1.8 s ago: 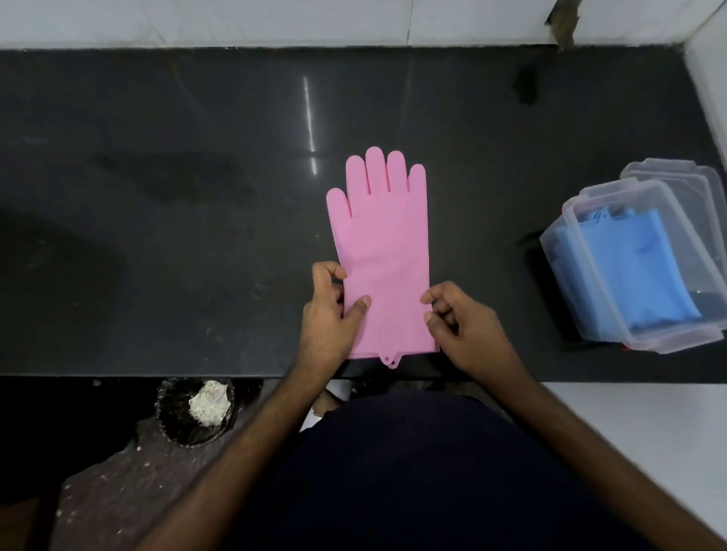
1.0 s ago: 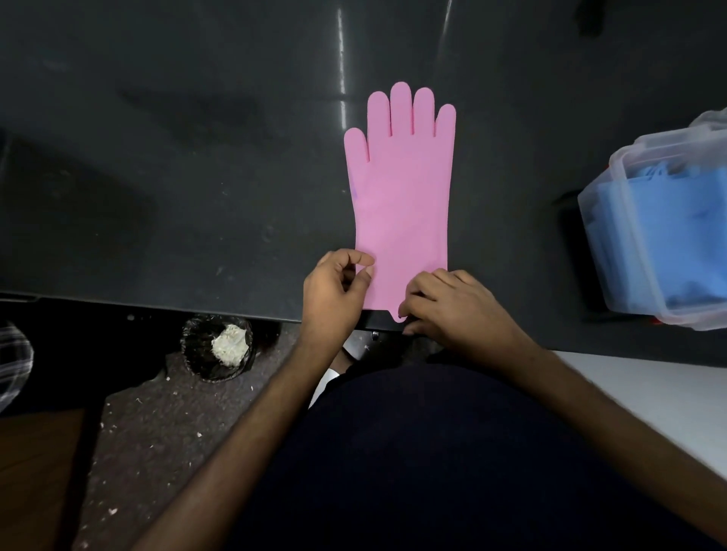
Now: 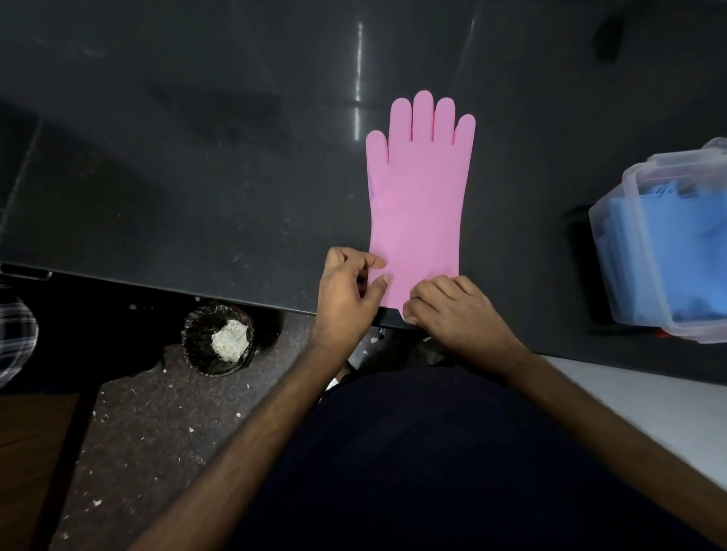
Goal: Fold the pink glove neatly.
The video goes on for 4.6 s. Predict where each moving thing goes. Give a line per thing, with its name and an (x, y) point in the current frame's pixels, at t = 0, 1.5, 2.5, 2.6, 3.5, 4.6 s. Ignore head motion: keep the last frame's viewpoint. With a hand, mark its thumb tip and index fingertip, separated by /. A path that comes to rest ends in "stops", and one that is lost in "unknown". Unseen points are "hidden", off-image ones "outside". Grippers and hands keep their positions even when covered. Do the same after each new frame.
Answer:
pink rubber glove: (418, 207) hidden hidden hidden outside outside

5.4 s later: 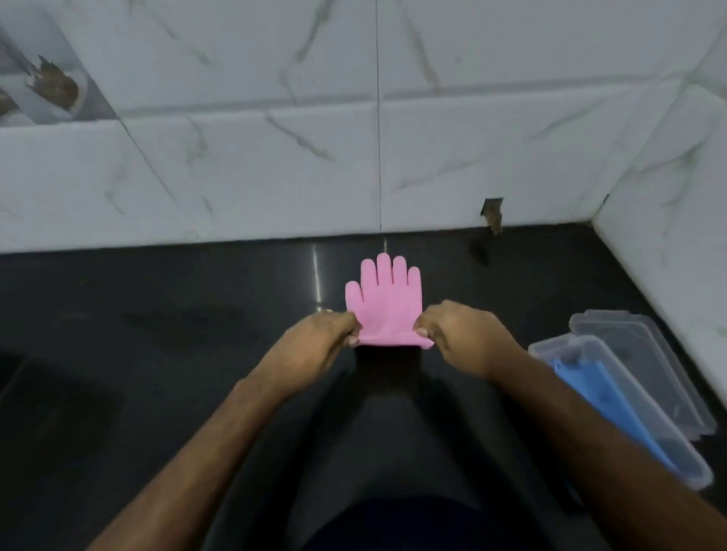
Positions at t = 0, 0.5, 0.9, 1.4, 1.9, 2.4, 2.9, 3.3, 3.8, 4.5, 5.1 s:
pink rubber glove: (386, 312) (387, 378) (386, 404) (389, 422) (390, 420) (388, 421) (388, 421) (386, 420) stops
left hand: (349, 336)/(348, 340) (349, 430)/(352, 438) (356, 447)/(357, 453) (343, 433)/(350, 441) (350, 402)/(349, 422) (347, 404)/(344, 423) (356, 416)/(343, 426) (361, 452)/(344, 462) (357, 466)/(347, 481) (364, 526)/(360, 523) (360, 550)/(355, 529)
right hand: (435, 333)/(418, 335) (430, 424)/(428, 433) (434, 444)/(429, 452) (432, 438)/(427, 438) (425, 392)/(427, 399) (421, 403)/(427, 399) (418, 417)/(430, 416) (429, 448)/(435, 441) (427, 456)/(440, 469) (437, 539)/(437, 524) (407, 542)/(407, 533)

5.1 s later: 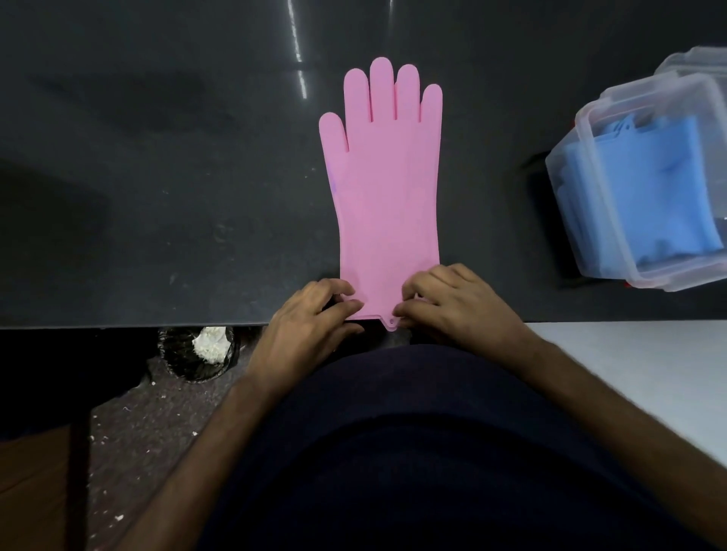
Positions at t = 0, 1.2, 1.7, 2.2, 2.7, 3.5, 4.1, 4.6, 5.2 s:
pink rubber glove: (386, 195) (387, 196) (388, 196) (388, 196) (387, 196) (387, 197) (397, 205) (511, 83) hidden
left hand: (356, 320)/(351, 303) (371, 309)/(358, 306) (375, 322)/(373, 287) (373, 321)/(371, 319) (373, 321)/(367, 317) (375, 318)/(369, 304) (379, 225)/(382, 219) outside unknown
right hand: (404, 314)/(404, 307) (410, 312)/(401, 309) (404, 318)/(400, 313) (402, 325)/(396, 321) (399, 326)/(395, 323) (395, 313)/(395, 309) (429, 227)/(431, 215) outside unknown

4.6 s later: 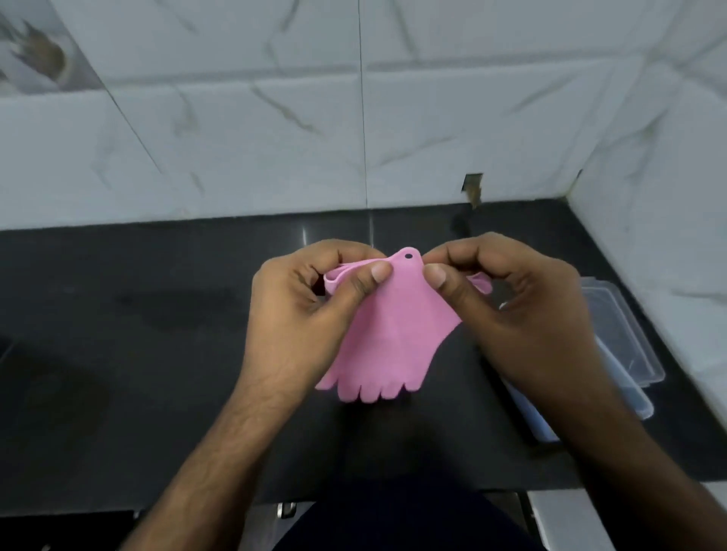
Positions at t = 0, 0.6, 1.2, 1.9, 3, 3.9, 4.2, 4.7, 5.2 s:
pink rubber glove: (392, 329) (384, 251) (367, 249) (374, 250) (378, 300) (380, 356) (380, 364) (379, 370) (380, 369)
left hand: (379, 268)/(383, 264) (393, 173)/(390, 178) (353, 151)/(349, 149) (324, 161)/(332, 168) (342, 320)/(350, 322) (342, 454)/(347, 444) (346, 462)/(348, 458) (349, 418)/(348, 425) (338, 314)/(337, 330)
right hand: (432, 269)/(428, 261) (449, 171)/(442, 182) (444, 141)/(432, 153) (413, 170)/(416, 170) (412, 309)/(411, 311) (418, 443)/(415, 438) (416, 460)/(416, 448) (408, 398)/(406, 397) (411, 313)/(417, 309)

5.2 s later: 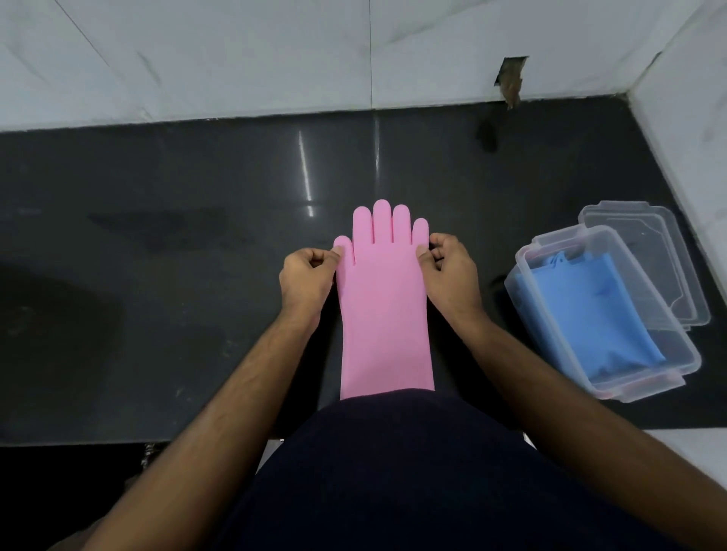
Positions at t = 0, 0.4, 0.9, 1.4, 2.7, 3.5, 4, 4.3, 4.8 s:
pink rubber glove: (385, 307) (384, 305) (384, 308) (383, 310) (383, 309) (399, 334) (405, 345) (403, 338) (404, 334)
left hand: (337, 245)/(336, 263) (335, 252)/(333, 266) (343, 266)/(329, 271) (340, 320)/(342, 329) (341, 407)/(343, 362) (356, 357)/(379, 351) (371, 353)/(370, 384) (376, 328)/(366, 365) (382, 333)/(366, 355)
right hand: (423, 244)/(430, 238) (421, 238)/(422, 237) (414, 272)/(428, 252) (411, 342)/(425, 346) (423, 362)/(409, 354) (457, 345)/(447, 336) (448, 330)/(448, 344) (443, 312)/(451, 336) (438, 329)/(440, 334)

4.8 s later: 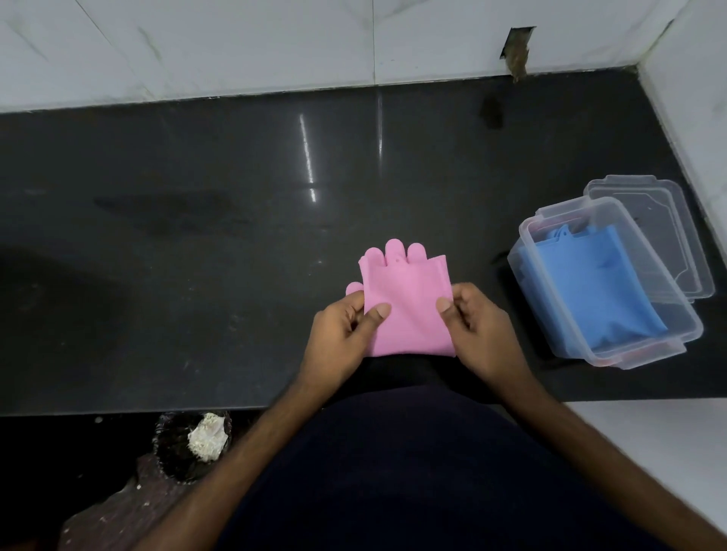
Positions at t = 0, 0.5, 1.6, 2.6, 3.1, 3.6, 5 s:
pink rubber glove: (407, 304) (419, 311) (393, 326) (401, 331) (403, 334) (378, 340) (401, 298)
left hand: (385, 302)/(369, 326) (378, 304)/(371, 307) (370, 314)/(364, 341) (379, 363)/(364, 370) (374, 369)/(359, 379) (309, 341)/(315, 348) (343, 300)/(386, 280)
right hand: (440, 299)/(442, 304) (461, 294)/(459, 296) (389, 313)/(387, 269) (376, 296)/(383, 253) (377, 308)/(389, 271) (375, 312)/(395, 300) (413, 283)/(416, 213)

